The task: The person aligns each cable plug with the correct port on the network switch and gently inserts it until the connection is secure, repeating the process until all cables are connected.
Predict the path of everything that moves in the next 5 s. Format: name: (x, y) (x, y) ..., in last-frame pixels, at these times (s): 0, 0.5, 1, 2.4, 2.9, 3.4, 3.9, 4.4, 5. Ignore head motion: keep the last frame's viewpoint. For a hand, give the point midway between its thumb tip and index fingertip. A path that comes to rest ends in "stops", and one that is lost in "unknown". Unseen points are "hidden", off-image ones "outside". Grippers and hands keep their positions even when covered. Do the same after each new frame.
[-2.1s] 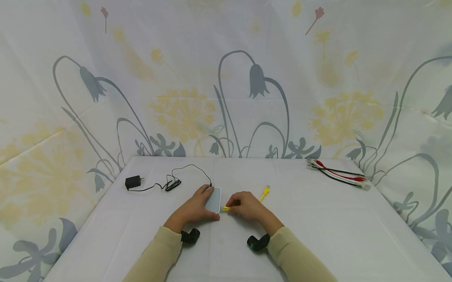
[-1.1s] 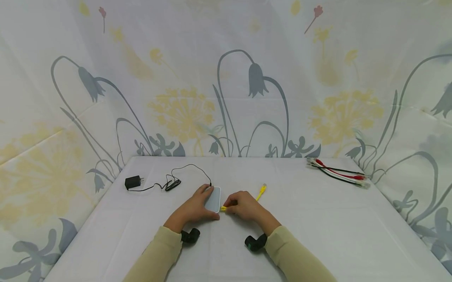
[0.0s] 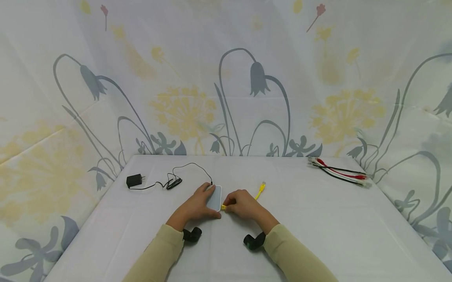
yellow ethernet cable: (256, 199) (256, 199) (257, 197) (250, 206) stops
right hand: (226, 207) (227, 208) (228, 207) (249, 197) (266, 183) (280, 173) (292, 167) (302, 166) (310, 166)

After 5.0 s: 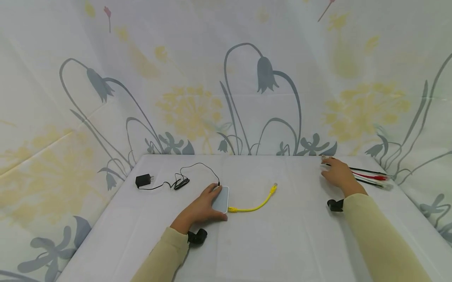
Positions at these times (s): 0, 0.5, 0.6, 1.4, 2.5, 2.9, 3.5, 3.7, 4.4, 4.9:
black ethernet cable: (357, 169) (357, 169) (357, 169) (360, 168) (350, 172) (344, 176) (338, 186) (334, 188) (323, 191) (316, 193)
right hand: (323, 166) (326, 165) (327, 165) (329, 169) (316, 168) (311, 169) (303, 174) (299, 176) (289, 184) (282, 188)

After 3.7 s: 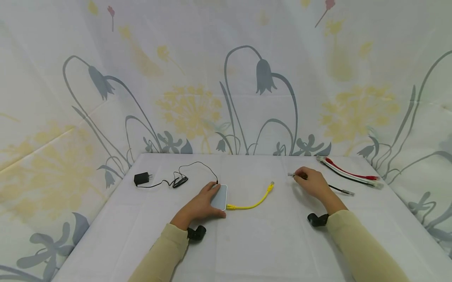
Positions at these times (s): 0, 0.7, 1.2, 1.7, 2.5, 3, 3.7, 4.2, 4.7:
black ethernet cable: (328, 186) (318, 189) (312, 191) (303, 192) (291, 195) (283, 196) (273, 197) (269, 197) (267, 197)
right hand: (295, 175) (286, 182) (279, 187) (272, 191) (259, 194) (249, 197) (240, 197) (237, 198) (236, 201)

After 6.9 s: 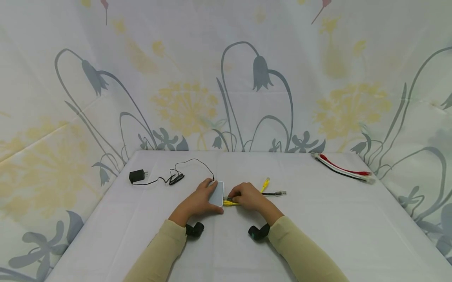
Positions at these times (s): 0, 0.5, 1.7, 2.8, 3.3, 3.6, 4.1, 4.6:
right hand: (233, 197) (232, 198) (232, 198) (249, 185) (264, 177) (271, 174) (285, 169) (297, 169)

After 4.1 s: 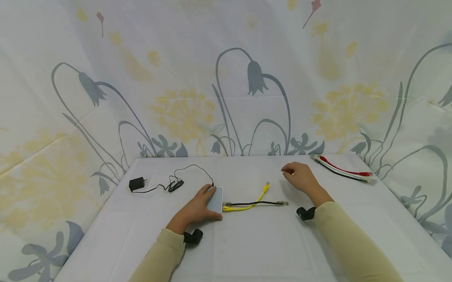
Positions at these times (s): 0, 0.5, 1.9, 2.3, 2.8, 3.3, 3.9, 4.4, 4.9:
dark green ethernet cable: (340, 175) (340, 175) (340, 175) (340, 175) (353, 180) (336, 181) (343, 184) (339, 187) (333, 187)
right hand: (284, 172) (297, 171) (322, 173) (323, 173) (325, 173) (321, 176) (313, 177) (306, 177) (300, 176)

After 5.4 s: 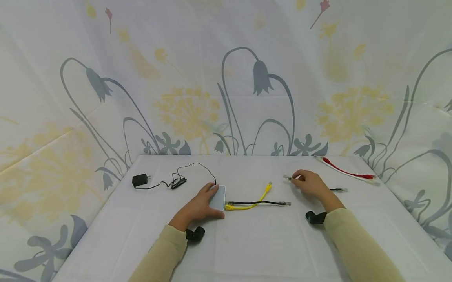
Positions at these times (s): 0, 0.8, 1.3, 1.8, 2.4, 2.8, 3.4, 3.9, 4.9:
dark green ethernet cable: (329, 190) (320, 191) (312, 192) (305, 193) (295, 194) (289, 194) (280, 193) (274, 192) (268, 194)
right hand: (292, 179) (283, 184) (276, 187) (269, 190) (261, 192) (255, 193) (246, 192) (240, 192) (236, 198)

